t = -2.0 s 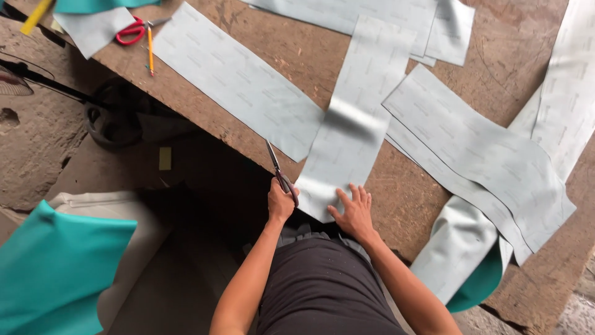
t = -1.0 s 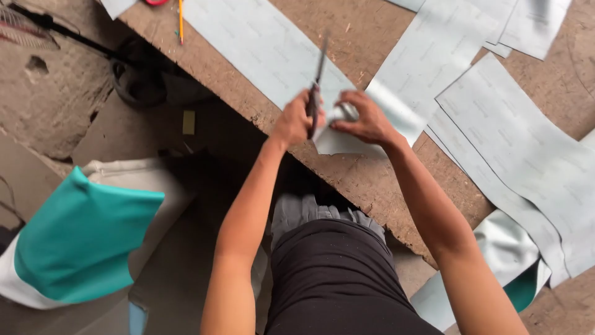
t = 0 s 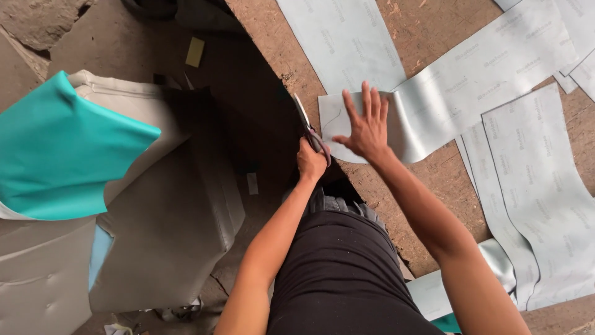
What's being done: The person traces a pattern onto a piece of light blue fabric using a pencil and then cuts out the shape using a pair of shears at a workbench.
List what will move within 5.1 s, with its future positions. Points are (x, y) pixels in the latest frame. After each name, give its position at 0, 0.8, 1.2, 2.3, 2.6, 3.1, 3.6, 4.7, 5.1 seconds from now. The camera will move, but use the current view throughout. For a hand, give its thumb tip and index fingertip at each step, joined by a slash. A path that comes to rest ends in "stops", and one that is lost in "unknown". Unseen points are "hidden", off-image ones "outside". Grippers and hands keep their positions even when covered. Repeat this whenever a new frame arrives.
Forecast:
maroon-handled shears: (311, 132) (342, 145) (358, 175) (355, 179) (354, 181) (351, 184) (349, 181) (349, 185) (354, 183)
light blue fabric strip with teal underside: (442, 100) (438, 114) (451, 119) (450, 120) (450, 119) (447, 117) (443, 115) (436, 114) (435, 114)
left hand: (327, 147)/(313, 141) (353, 174)/(347, 157) (357, 206)/(349, 193) (357, 206)/(348, 197) (354, 208)/(346, 200) (351, 213)/(343, 206) (349, 211)/(341, 203) (349, 215)/(342, 206) (352, 211)/(346, 203)
right hand: (334, 140)/(344, 92) (380, 140)/(386, 142) (393, 142)/(402, 148) (393, 143)/(399, 150) (400, 141)/(405, 147) (394, 144)/(400, 145) (388, 148)/(394, 149) stops

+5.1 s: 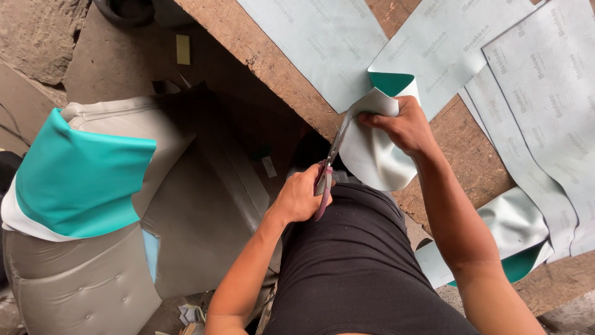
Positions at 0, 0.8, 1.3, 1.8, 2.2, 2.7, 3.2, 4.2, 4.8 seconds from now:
maroon-handled shears: (328, 165) (325, 166) (325, 170) (316, 168) (294, 155) (289, 150) (293, 147) (290, 140) (292, 137)
light blue fabric strip with teal underside: (404, 71) (404, 71) (403, 69) (430, 84) (411, 91) (408, 91) (408, 85) stops
left hand: (330, 196)/(325, 187) (326, 197)/(319, 189) (324, 202)/(314, 191) (317, 194)/(316, 192) (299, 180)/(301, 170) (289, 171)/(288, 157) (298, 172)/(294, 163) (285, 161)/(282, 157) (286, 156)/(282, 153)
right hand: (361, 122)/(367, 116) (361, 124)/(366, 115) (361, 129)/(363, 119) (372, 54)/(373, 36) (321, 147)/(326, 115) (315, 139)/(316, 112) (318, 138)/(319, 109) stops

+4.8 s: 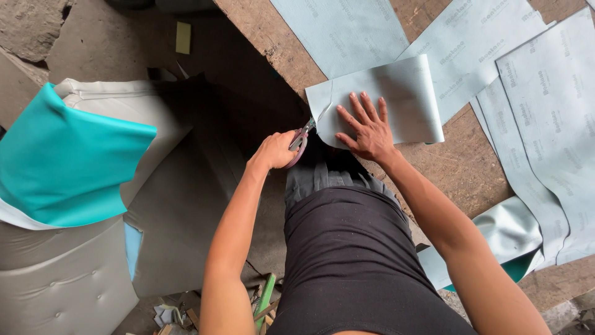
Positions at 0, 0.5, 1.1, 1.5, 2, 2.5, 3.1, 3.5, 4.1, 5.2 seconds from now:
maroon-handled shears: (305, 131) (309, 128) (314, 130) (315, 133) (324, 136) (326, 128) (328, 128) (328, 125) (275, 131) outside
light blue fabric strip with teal underside: (432, 86) (432, 85) (434, 86) (433, 88) (429, 85) (427, 87) (424, 90) (425, 89) (426, 91) (404, 33)
left hand: (298, 151)/(294, 148) (299, 154)/(296, 145) (306, 157)/(302, 145) (307, 158)/(302, 147) (325, 157)/(318, 150) (327, 152)/(319, 147) (330, 150)/(322, 147) (330, 147)/(323, 145) (296, 143)/(287, 137) outside

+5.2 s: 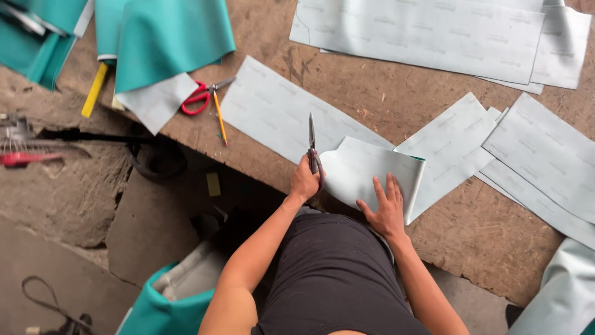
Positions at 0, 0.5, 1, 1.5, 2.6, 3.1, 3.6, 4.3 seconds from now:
maroon-handled shears: (312, 152) (272, 102) (326, 124) (311, 139) (293, 152) (278, 140) (273, 143) (295, 152)
light blue fabric strip with teal underside: (416, 167) (385, 143) (389, 134) (389, 156) (397, 147) (396, 145) (389, 142) (385, 142)
left hand: (323, 170)/(317, 163) (285, 119)/(277, 109) (337, 156)/(339, 136) (337, 174)/(333, 152) (333, 176)/(324, 158) (325, 168)/(312, 154) (324, 167)/(313, 156) (309, 179)/(306, 159)
right hand: (357, 202)/(375, 178) (393, 194)/(413, 183) (335, 156)/(350, 122) (342, 174)/(353, 153) (342, 173)/(345, 157) (334, 171)/(339, 158) (331, 169)/(332, 161) (335, 175)/(333, 171)

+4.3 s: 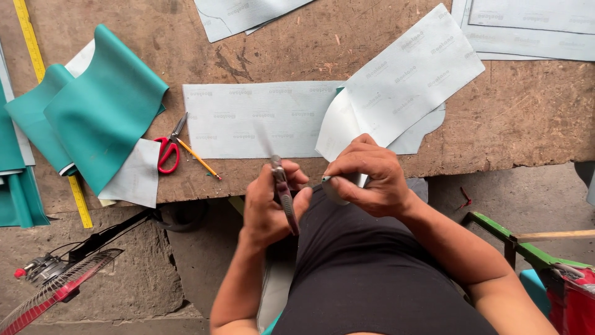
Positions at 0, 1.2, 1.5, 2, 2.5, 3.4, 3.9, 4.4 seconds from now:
maroon-handled shears: (278, 172) (287, 193) (281, 194) (257, 184) (288, 175) (311, 189) (301, 156) (296, 144)
light blue fabric strip with teal underside: (363, 112) (359, 115) (359, 115) (348, 123) (372, 133) (376, 129) (374, 128) (375, 124)
left hand: (308, 190)/(293, 172) (319, 187)/(304, 179) (322, 188)/(302, 181) (317, 190)/(293, 184) (318, 203)/(306, 186) (302, 212)/(297, 197) (338, 180)/(325, 165) (341, 163)/(319, 146)
right hand: (330, 177)/(325, 174) (325, 183)/(320, 180) (325, 185)/(320, 179) (320, 193)/(315, 187) (329, 187)/(325, 188) (345, 178)/(344, 179) (338, 180)/(332, 150) (343, 153)/(347, 134)

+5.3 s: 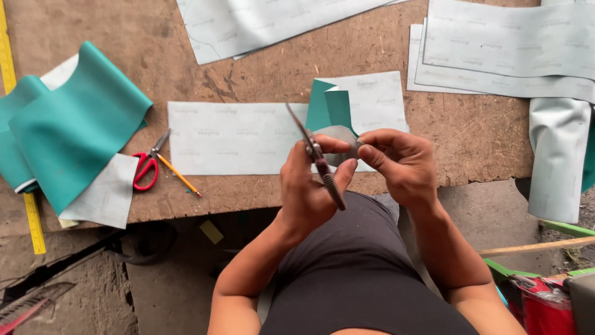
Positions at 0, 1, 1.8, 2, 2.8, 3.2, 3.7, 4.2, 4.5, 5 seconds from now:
maroon-handled shears: (314, 153) (323, 176) (325, 168) (333, 174) (328, 181) (326, 182) (324, 183) (323, 183) (310, 173) (305, 138)
light blue fabric strip with teal underside: (335, 104) (334, 117) (334, 116) (336, 115) (337, 113) (336, 113) (336, 112) (334, 112) (336, 112) (329, 112)
left hand: (351, 158)/(338, 147) (349, 170)/(341, 165) (341, 175)/(334, 162) (319, 199)/(316, 177) (310, 208)/(307, 186) (309, 210)/(306, 191) (306, 214)/(304, 191) (308, 211)/(305, 190) (305, 196)/(299, 184) (332, 160)/(321, 138)
right hand: (361, 150)/(360, 143) (352, 172)/(351, 162) (352, 169)/(349, 164) (358, 163)/(356, 160) (358, 163)/(360, 158) (358, 163)/(357, 159) (355, 163)/(356, 161) (354, 161)/(355, 160) (351, 160)/(349, 154) (348, 151)/(346, 128)

